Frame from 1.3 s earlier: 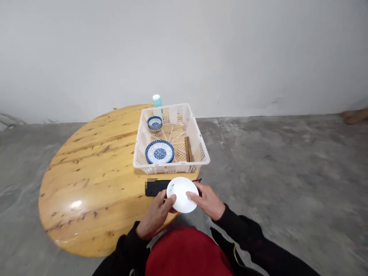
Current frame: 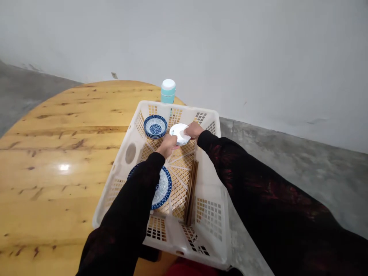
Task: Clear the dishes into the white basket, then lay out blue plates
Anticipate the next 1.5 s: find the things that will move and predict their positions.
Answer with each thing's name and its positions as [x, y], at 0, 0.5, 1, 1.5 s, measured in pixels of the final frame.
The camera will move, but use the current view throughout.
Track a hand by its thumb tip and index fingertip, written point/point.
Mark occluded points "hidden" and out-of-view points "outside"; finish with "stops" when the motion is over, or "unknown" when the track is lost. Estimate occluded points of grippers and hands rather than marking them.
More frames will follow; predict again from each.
right hand: [185, 134]/[184, 133] [185, 133]/[187, 132] [186, 132]/[189, 131] [193, 130]/[193, 132]

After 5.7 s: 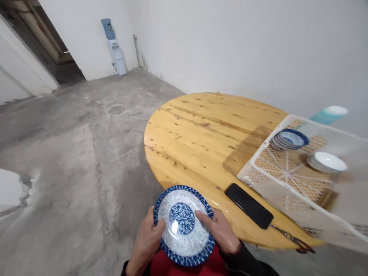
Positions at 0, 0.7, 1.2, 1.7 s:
stack of blue patterned plates: [183, 224] [163, 175] [169, 152] [181, 134]
left hand: [166, 219]/[165, 212] [152, 168]/[153, 166] [163, 143]/[165, 144] [178, 126]/[180, 129]
right hand: [194, 209]/[190, 208] [173, 168]/[173, 172] [179, 151]/[178, 155] [187, 136]/[187, 140]

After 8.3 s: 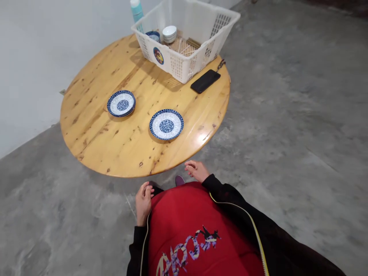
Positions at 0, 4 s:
left hand: [151, 185]/[150, 184] [110, 103]/[114, 101]
right hand: [187, 167]/[184, 167] [159, 130]/[158, 127]

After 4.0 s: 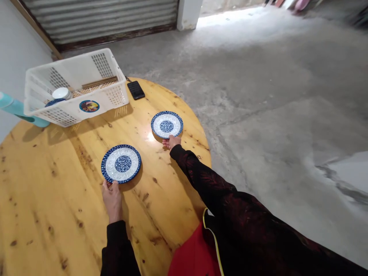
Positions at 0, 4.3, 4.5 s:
right hand: [169, 136]/[165, 137] [173, 197]/[170, 187] [181, 191]/[181, 183]

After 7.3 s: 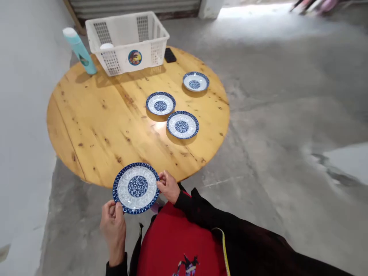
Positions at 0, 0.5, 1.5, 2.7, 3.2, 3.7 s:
blue and white patterned plate: [137, 188] [121, 178] [124, 148] [125, 147] [124, 144] [123, 144]
left hand: [120, 203]/[117, 203] [102, 187]/[101, 187] [107, 145]/[106, 147] [110, 143]/[111, 146] [110, 140]/[110, 144] [109, 140]/[109, 144]
right hand: [157, 184]/[160, 180] [141, 176]/[143, 172] [136, 157]/[139, 158] [133, 157]/[136, 157] stops

